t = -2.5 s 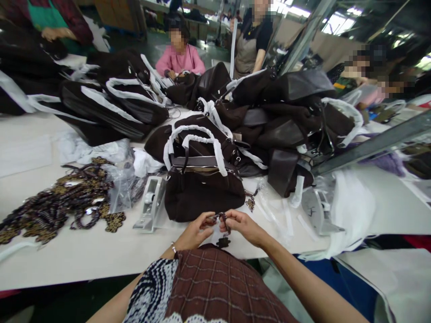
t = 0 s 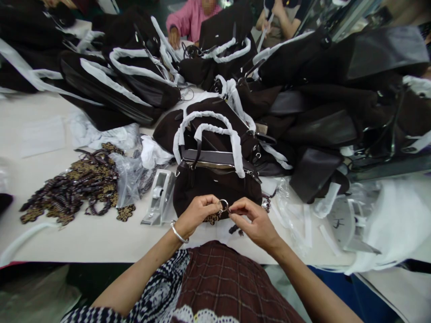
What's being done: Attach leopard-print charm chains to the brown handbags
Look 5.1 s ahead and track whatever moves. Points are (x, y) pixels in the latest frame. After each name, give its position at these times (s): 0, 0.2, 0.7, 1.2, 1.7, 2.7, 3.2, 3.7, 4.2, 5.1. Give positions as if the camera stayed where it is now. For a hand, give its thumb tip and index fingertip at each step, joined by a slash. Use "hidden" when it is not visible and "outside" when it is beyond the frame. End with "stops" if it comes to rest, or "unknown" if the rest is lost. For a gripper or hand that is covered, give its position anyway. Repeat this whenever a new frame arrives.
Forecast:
leopard-print charm chain: (224, 214) (223, 211) (228, 213) (236, 205) (247, 195) (252, 188) (252, 188) (252, 191) (241, 194) (239, 195)
left hand: (225, 206)/(220, 211) (225, 202)/(223, 206) (224, 199)/(228, 204) (235, 199)/(235, 200) (247, 168)/(242, 171) (251, 162)/(246, 168) (248, 163)/(244, 170) (247, 164)/(243, 171) (241, 185)/(240, 184) (255, 222)/(256, 222)
right hand: (232, 216)/(230, 211) (230, 214)/(229, 207) (237, 201)/(234, 203) (244, 195)/(241, 198) (251, 176)/(249, 182) (256, 171)/(255, 177) (254, 168)/(254, 174) (251, 172)/(249, 179) (243, 194)/(241, 191) (292, 213)/(291, 217)

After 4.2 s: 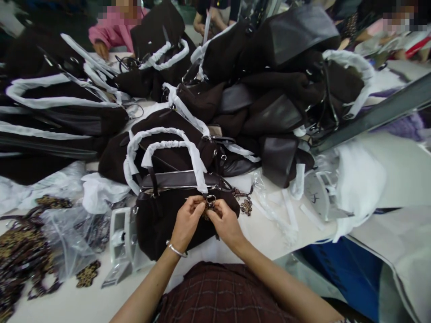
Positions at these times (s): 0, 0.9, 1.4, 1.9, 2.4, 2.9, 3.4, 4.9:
thin dark cord tie: hidden hidden hidden (217, 229) (222, 233) (215, 214) (214, 206) hidden
left hand: (204, 203)/(205, 201) (229, 239)/(231, 236) (264, 263)/(264, 270) (205, 246)/(210, 259) (214, 241)/(220, 254) (202, 217)/(201, 212) (209, 204)/(207, 203) (195, 207)/(199, 213)
right hand: (209, 211)/(208, 207) (269, 208)/(270, 210) (279, 198)/(274, 204) (261, 212)/(267, 203) (229, 226)/(225, 219) (221, 213)/(221, 206) (218, 205)/(218, 208) (209, 211)/(206, 213)

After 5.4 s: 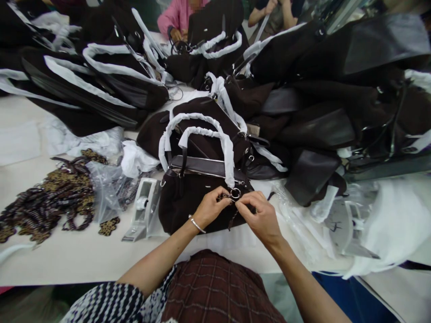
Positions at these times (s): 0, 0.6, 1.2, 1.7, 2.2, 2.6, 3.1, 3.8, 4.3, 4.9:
left hand: (231, 199)/(232, 199) (230, 196)/(233, 200) (228, 199)/(229, 202) (225, 194)/(226, 196) (225, 187)/(233, 185) (229, 187)/(229, 187) (232, 188)/(231, 191) (247, 197)/(247, 201) (240, 194)/(237, 198) (241, 195)/(237, 199)
right hand: (239, 203)/(238, 207) (238, 202)/(236, 206) (235, 199)/(232, 202) (233, 198)/(230, 196) (234, 199)/(233, 204) (236, 197)/(234, 203) (233, 193)/(232, 199) (265, 189)/(255, 176) (248, 191)/(246, 188) (241, 185)/(239, 185)

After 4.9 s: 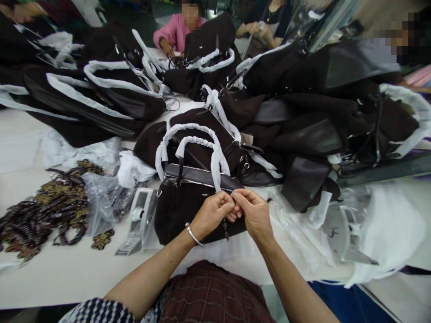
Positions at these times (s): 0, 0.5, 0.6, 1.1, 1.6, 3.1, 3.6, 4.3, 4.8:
brown handbag with white-wrapped handles: (199, 204) (199, 204) (199, 204) (199, 204) (199, 204) hidden (210, 10) (202, 50) (202, 50)
leopard-print charm chain: (227, 221) (226, 217) (227, 216) (227, 216) (227, 223) hidden outside hidden hidden
brown handbag with white-wrapped handles: (205, 135) (205, 135) (205, 135) (205, 135) (205, 135) (205, 135) (205, 135) (209, 151) (204, 148)
right hand: (236, 194)/(234, 193) (237, 193)/(236, 194) (236, 195)/(235, 196) (232, 201)/(232, 201) (235, 208)/(235, 211) unknown

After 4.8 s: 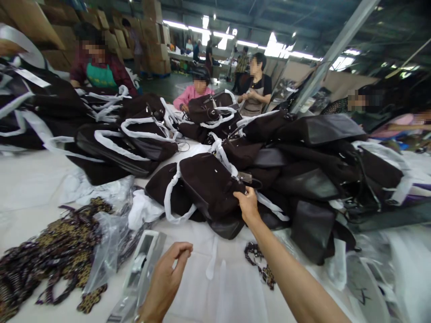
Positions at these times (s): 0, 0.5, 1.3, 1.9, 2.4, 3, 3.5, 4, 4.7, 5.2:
brown handbag with white-wrapped handles: (212, 190) (227, 240) (210, 288) (202, 288) (201, 281) stops
leopard-print charm chain: (261, 266) (261, 266) (261, 266) (262, 266) (266, 276) (269, 296) (260, 297) (258, 291) (251, 306) (257, 291)
left hand: (189, 252)/(192, 250) (196, 271)/(196, 276) (231, 270)/(225, 266) (222, 261)/(222, 250) (250, 279)/(257, 273) (270, 296)/(275, 285) (259, 297)/(268, 289) (255, 299)/(261, 280) (262, 292)/(261, 291) (264, 297)/(259, 295)
right hand: (235, 191)/(241, 187) (276, 244)/(267, 231) (258, 294)/(252, 274) (272, 281)/(268, 273) (276, 278)/(273, 286) (281, 296)/(273, 298) (270, 295)/(264, 300) (271, 301)/(264, 295) (265, 287)/(260, 283) (263, 278)/(261, 282)

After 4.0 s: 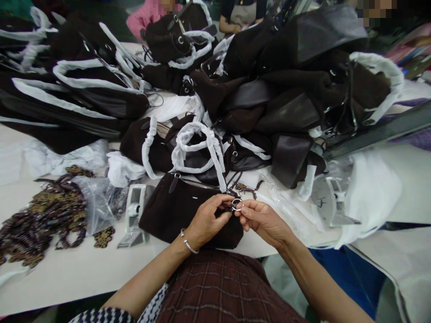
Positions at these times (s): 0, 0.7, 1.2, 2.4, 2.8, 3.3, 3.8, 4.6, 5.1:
leopard-print charm chain: (236, 209) (230, 218) (236, 209) (237, 209) (237, 210) (236, 209) (237, 207) (239, 208) (222, 216)
left hand: (230, 212)/(235, 200) (234, 206)/(235, 207) (238, 210)/(234, 210) (228, 187)/(225, 188) (228, 191)/(227, 190) (227, 190)/(226, 189) (227, 189)/(226, 189) (227, 194)/(227, 193) (230, 201)/(223, 209)
right hand: (242, 210)/(237, 209) (239, 203)/(236, 202) (238, 198)/(237, 202) (236, 193)/(234, 196) (234, 194)/(234, 193) (234, 192)/(234, 192) (235, 191)/(234, 191) (232, 195)/(231, 196) (261, 212)/(257, 212)

